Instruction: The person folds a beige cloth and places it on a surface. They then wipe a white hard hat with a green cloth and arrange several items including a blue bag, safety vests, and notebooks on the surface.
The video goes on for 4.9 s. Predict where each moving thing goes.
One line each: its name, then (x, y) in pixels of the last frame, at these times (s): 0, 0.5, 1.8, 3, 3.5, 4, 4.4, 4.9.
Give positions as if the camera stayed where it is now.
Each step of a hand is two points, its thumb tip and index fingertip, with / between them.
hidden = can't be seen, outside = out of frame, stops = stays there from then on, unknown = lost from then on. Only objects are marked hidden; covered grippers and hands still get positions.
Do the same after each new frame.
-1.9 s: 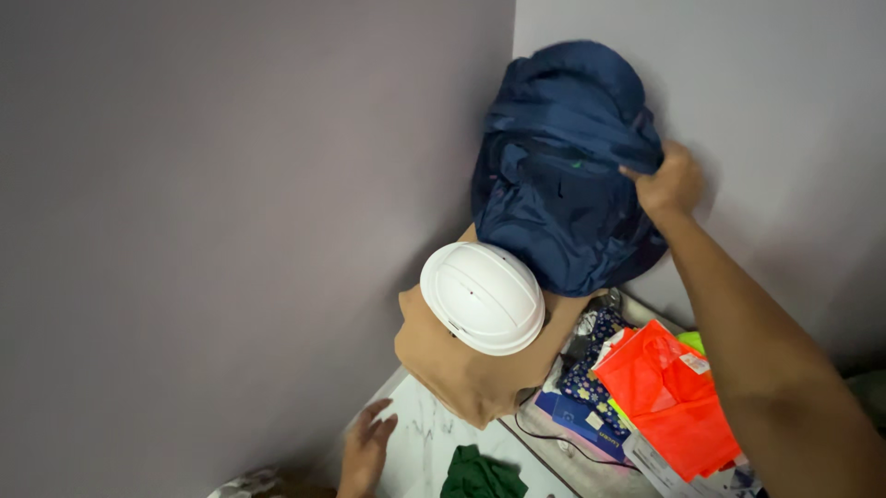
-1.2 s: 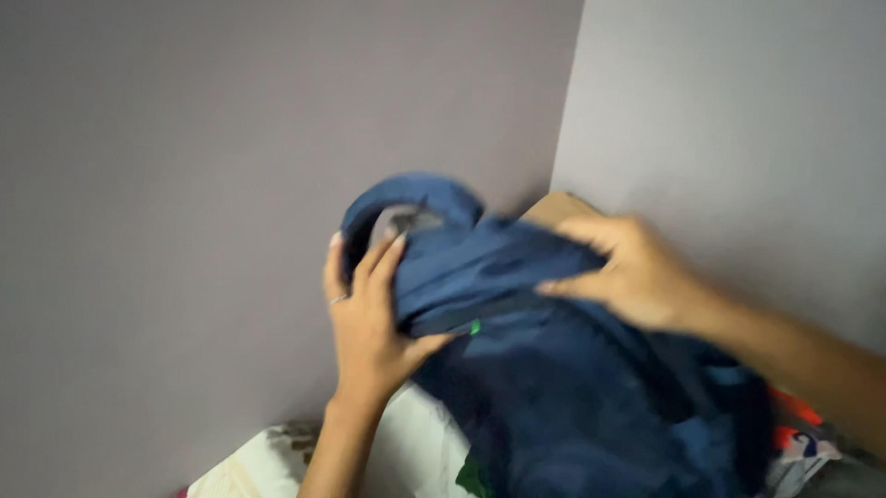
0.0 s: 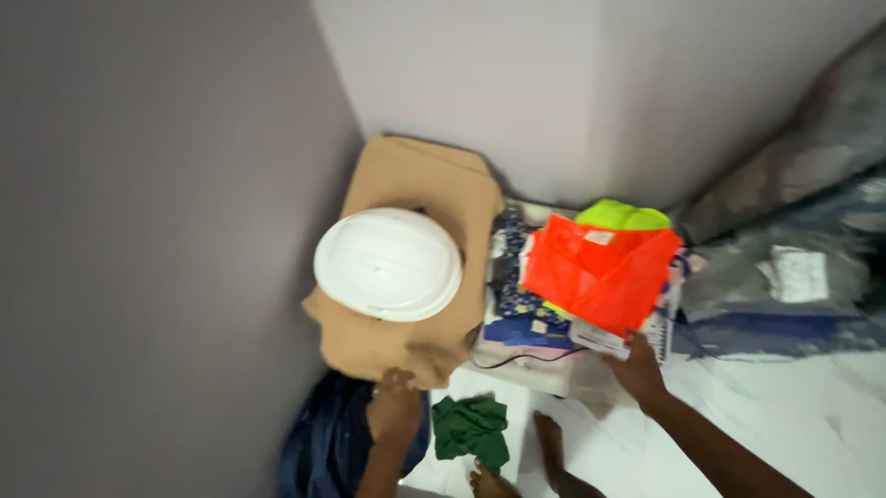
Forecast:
orange safety vest: (599, 274) (574, 267) (606, 196) (471, 207) (443, 204) (429, 202) (396, 202) (396, 202)
neon yellow safety vest: (620, 217) (620, 217) (620, 217) (620, 217) (620, 217) (620, 217) (613, 240) (618, 248)
pink printed shopping bag: (684, 266) (684, 266) (684, 266) (684, 266) (684, 266) (684, 266) (684, 266) (696, 252)
left hand: (415, 389)/(409, 377) (503, 374)/(498, 363) (561, 278)/(555, 286) (409, 216)/(390, 215) (375, 209)/(351, 185) (423, 209)/(415, 167) (495, 205)/(498, 192) (541, 284)/(545, 273)
right hand: (601, 357)/(626, 331) (583, 315)/(594, 324) (605, 235)/(607, 221) (523, 218)/(519, 201) (493, 198)/(518, 158) (496, 213)/(501, 183) (629, 289)/(673, 275) (627, 285)/(631, 287)

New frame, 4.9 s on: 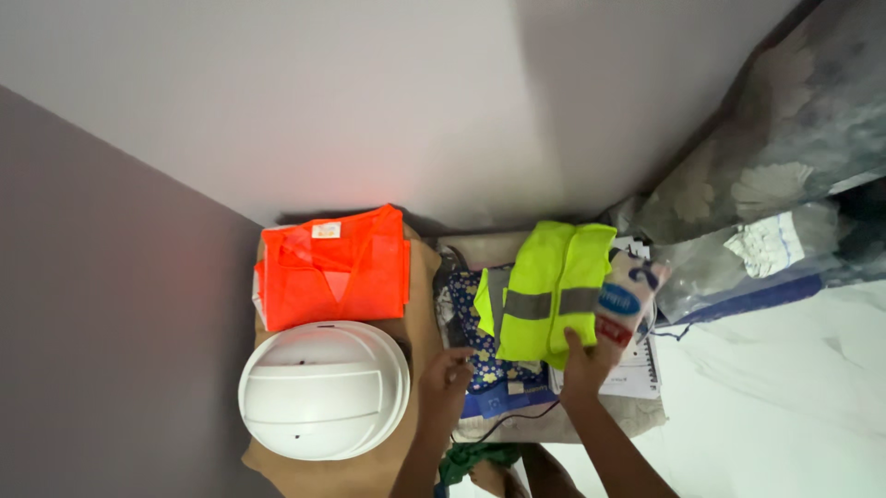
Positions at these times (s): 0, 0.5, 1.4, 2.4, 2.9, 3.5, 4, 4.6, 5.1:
neon yellow safety vest: (551, 293) (489, 298) (376, 392) (379, 371) (399, 344) (387, 359) (381, 388) (367, 350) (349, 324)
pink printed shopping bag: (627, 297) (597, 349) (552, 357) stops
left hand: (468, 371)/(470, 356) (471, 368)/(496, 353) (347, 340)/(378, 306) (310, 358)/(348, 315) (262, 393)/(299, 340) (306, 401)/(335, 345) (341, 425)/(355, 391) (289, 406)/(270, 405) (350, 366)/(300, 303)
right hand: (569, 334)/(575, 333) (556, 282)/(541, 276) (369, 336)/(399, 254) (498, 268)/(508, 247) (492, 300)/(486, 284) (409, 333)/(394, 290) (435, 392)/(444, 341) (414, 335)/(405, 320) (356, 348)/(349, 297)

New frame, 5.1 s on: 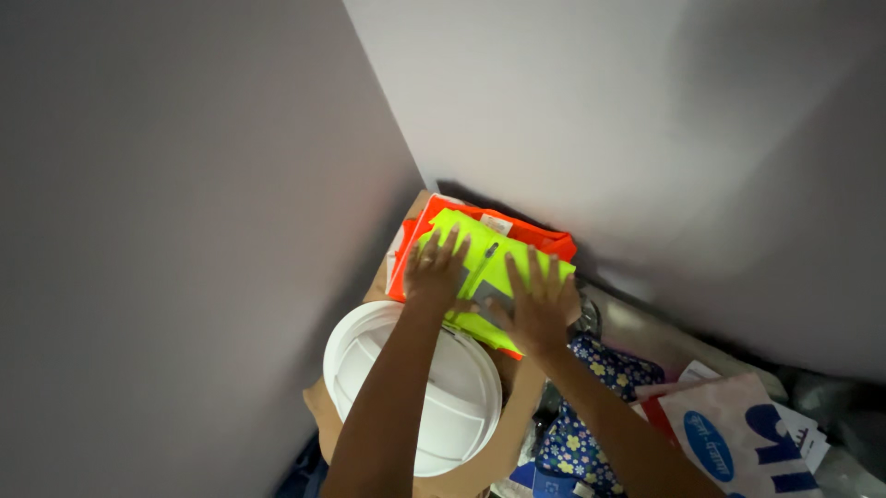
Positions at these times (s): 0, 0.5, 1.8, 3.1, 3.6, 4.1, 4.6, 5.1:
navy blue backpack: (302, 474) (302, 474) (302, 474) (302, 474) (302, 474) (389, 459) (389, 458) outside
neon yellow safety vest: (491, 277) (478, 270) (604, 288) stops
pink printed shopping bag: (727, 443) (727, 443) (563, 326) (502, 233) (532, 267) stops
left hand: (476, 313)/(468, 235) (476, 309)/(464, 229) (506, 283)/(491, 251) (507, 271)/(513, 201) (340, 401)/(326, 387) outside/(348, 484) (367, 475)/(358, 466) outside
right hand: (491, 302)/(514, 257) (515, 311)/(539, 264) (626, 341)/(652, 324) (513, 268)/(530, 226) (525, 396)/(534, 371) outside/(418, 487) outside outside/(450, 483)

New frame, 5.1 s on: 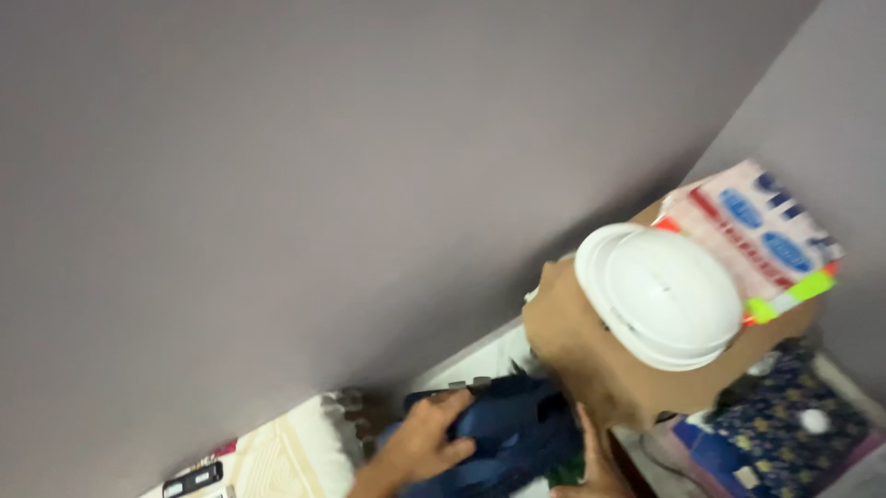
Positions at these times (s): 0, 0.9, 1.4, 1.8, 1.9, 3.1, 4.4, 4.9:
navy blue backpack: (498, 436) outside (812, 9) (756, 26) (757, 29) outside stops
left hand: (468, 445)/(471, 403) outside outside (596, 19)/outside (594, 24)/outside (720, 335)/(736, 318) (879, 490)/(862, 446) (877, 495)/(857, 447)
right hand: (551, 490)/(581, 403) outside outside (835, 33)/outside (836, 37)/outside outside outside outside

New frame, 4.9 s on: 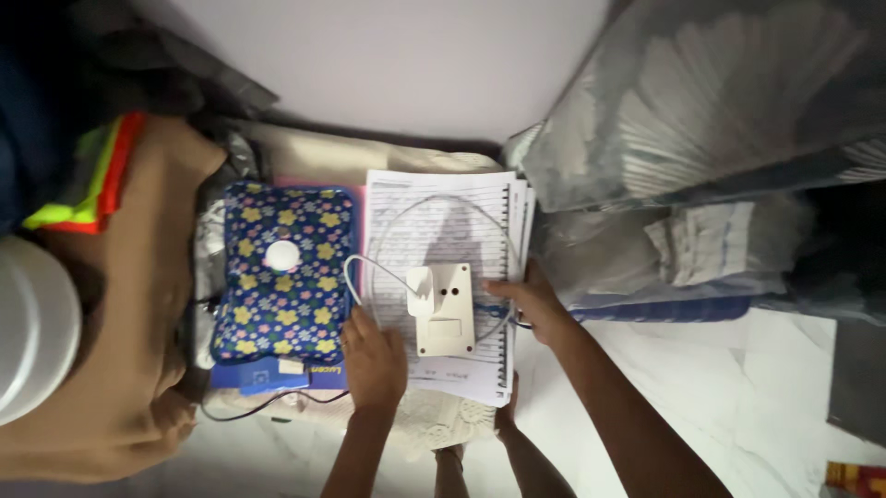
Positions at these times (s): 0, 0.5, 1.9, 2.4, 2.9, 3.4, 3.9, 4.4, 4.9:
stack of notebooks with white socket box: (443, 288) (473, 299) (510, 325) (630, 207) (623, 244) (581, 218) (650, 150) (623, 163) (623, 163)
floral hot water bag with book and pink folders: (284, 274) (284, 274) (284, 274) (284, 274) (284, 274) (284, 274) (284, 274) (284, 274) (343, 222)
left hand: (392, 330)/(355, 311) (407, 341)/(390, 312) (464, 338)/(446, 302) (600, 187)/(559, 141) (628, 187)/(599, 163) (584, 190)/(523, 162) (590, 145)/(594, 104) (240, 290)/(200, 295) (278, 296)/(267, 278)
right hand: (483, 286)/(500, 258) (523, 309)/(531, 271) (582, 349)/(584, 311) (698, 256)/(710, 226) (682, 295)/(657, 271) (677, 284)/(655, 274) (731, 236)/(737, 252) (407, 290)/(434, 243) (354, 236)/(363, 243)

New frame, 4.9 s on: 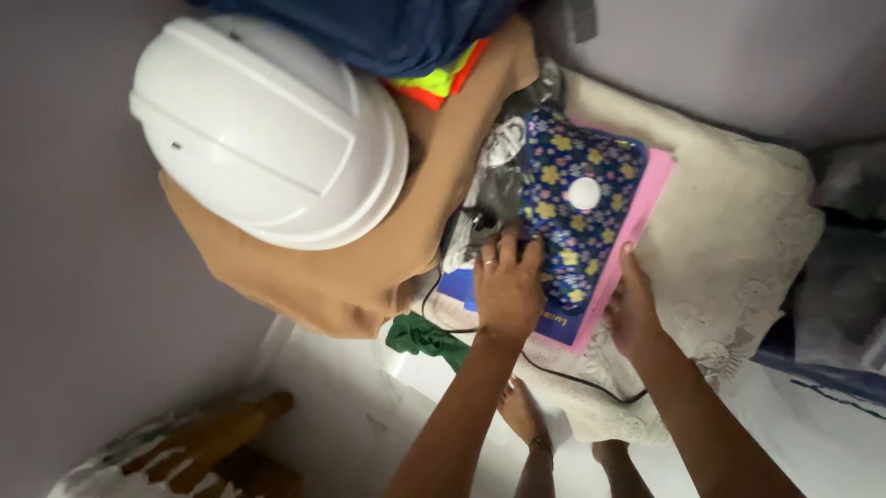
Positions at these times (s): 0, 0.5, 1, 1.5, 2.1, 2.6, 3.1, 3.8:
floral hot water bag with book and pink folders: (574, 214) (574, 217) (563, 215) (579, 212) (582, 204) (582, 204) (576, 194) (557, 199)
black power cord: (554, 372) (554, 372) (554, 372) (554, 372) (558, 344) (648, 264) (599, 306) (599, 306)
left hand: (532, 265)/(529, 242) (493, 233)/(461, 226) (500, 245)/(479, 233) (539, 243)/(512, 220) (480, 233)/(493, 206) (557, 204)/(535, 178) (535, 215)/(490, 179) (518, 216)/(489, 184)
right hand: (627, 247)/(606, 251) (624, 262)/(611, 265) (560, 250)/(607, 232) (596, 252)/(598, 261) (616, 387)/(619, 374) (689, 253)/(680, 241) (668, 218)/(665, 215) (602, 216)/(595, 214)

